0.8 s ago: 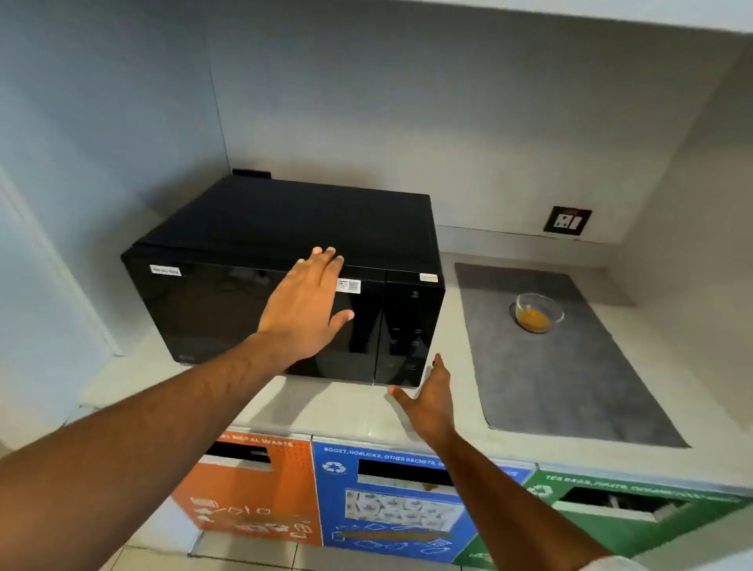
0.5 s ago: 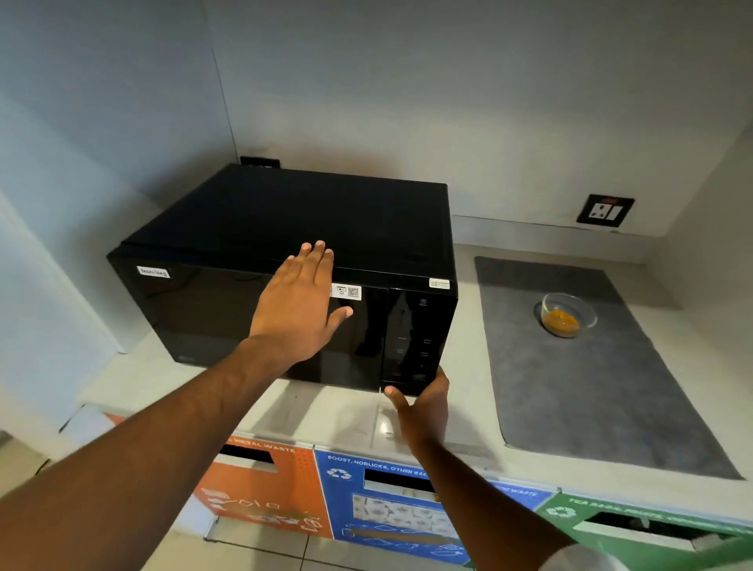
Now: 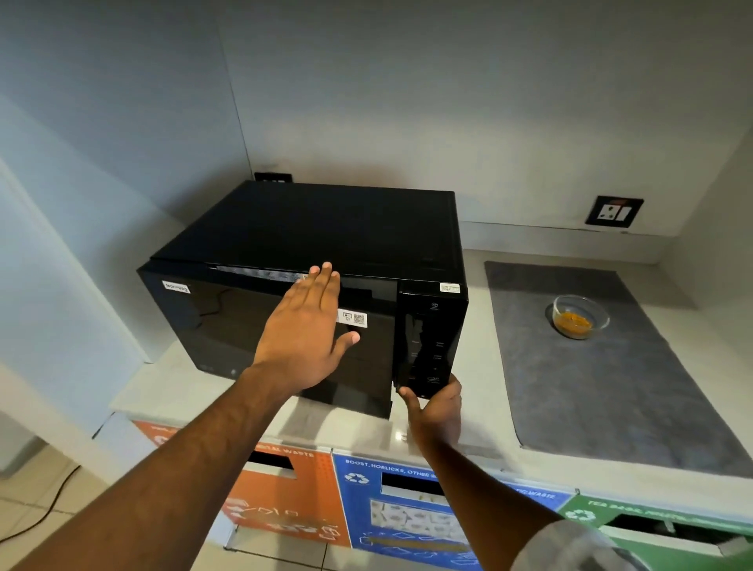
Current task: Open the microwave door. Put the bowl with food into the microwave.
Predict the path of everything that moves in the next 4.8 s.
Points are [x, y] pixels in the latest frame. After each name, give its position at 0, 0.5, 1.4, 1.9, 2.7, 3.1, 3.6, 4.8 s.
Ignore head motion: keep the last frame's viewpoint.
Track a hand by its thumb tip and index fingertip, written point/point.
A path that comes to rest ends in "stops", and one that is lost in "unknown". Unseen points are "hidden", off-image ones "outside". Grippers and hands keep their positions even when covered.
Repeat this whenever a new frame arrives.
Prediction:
black microwave door: [271, 341] [249, 388] [66, 446] [71, 442] [114, 398] stops
glass bowl with orange food: [578, 318] [578, 318] [578, 318] [578, 318] [578, 318] [578, 318] [578, 318] [567, 355]
left hand: [358, 331]/[335, 272] [301, 326]/[286, 336] [113, 361]/[22, 366] [121, 355]/[30, 342] [229, 356]/[176, 303] [504, 359]/[496, 343] [559, 336]/[537, 329] [548, 334]/[556, 326]
right hand: [402, 389]/[439, 376] [428, 405]/[462, 380] [467, 324]/[464, 325] [462, 316]/[443, 325] [457, 320]/[439, 331] [520, 327]/[511, 340] [607, 333]/[605, 350] [591, 349]/[573, 342]

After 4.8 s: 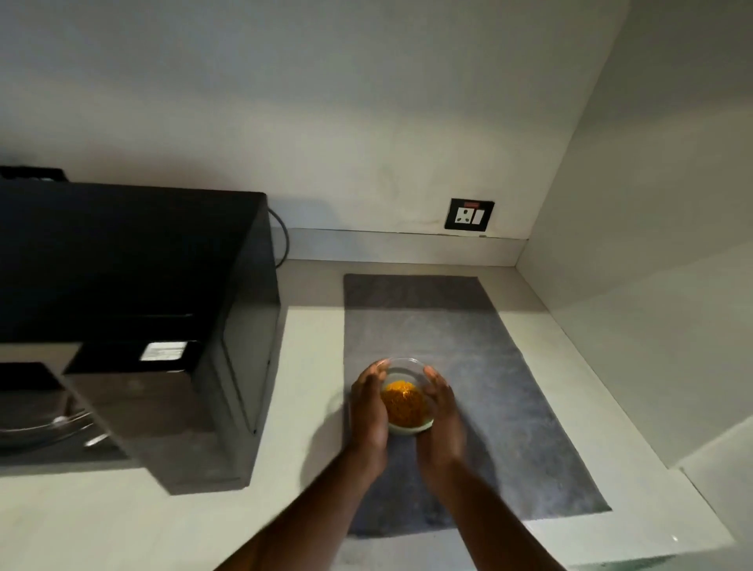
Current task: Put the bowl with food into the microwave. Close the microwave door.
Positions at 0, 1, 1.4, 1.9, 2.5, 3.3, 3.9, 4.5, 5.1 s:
black microwave door: outside outside outside outside outside outside outside outside [54, 392]
glass bowl with orange food: [405, 398] outside outside [21, 351] [31, 350] [36, 349] [36, 349] [36, 349] hidden
left hand: [381, 374]/[392, 361] outside outside outside/[6, 384] [11, 398]/[18, 379] outside unknown
right hand: [432, 386]/[415, 377] outside [0, 371]/[1, 370] [51, 339]/[46, 346] [67, 336]/[38, 351] outside [60, 451]/[102, 346] outside/[118, 345] [5, 415]/[118, 345]

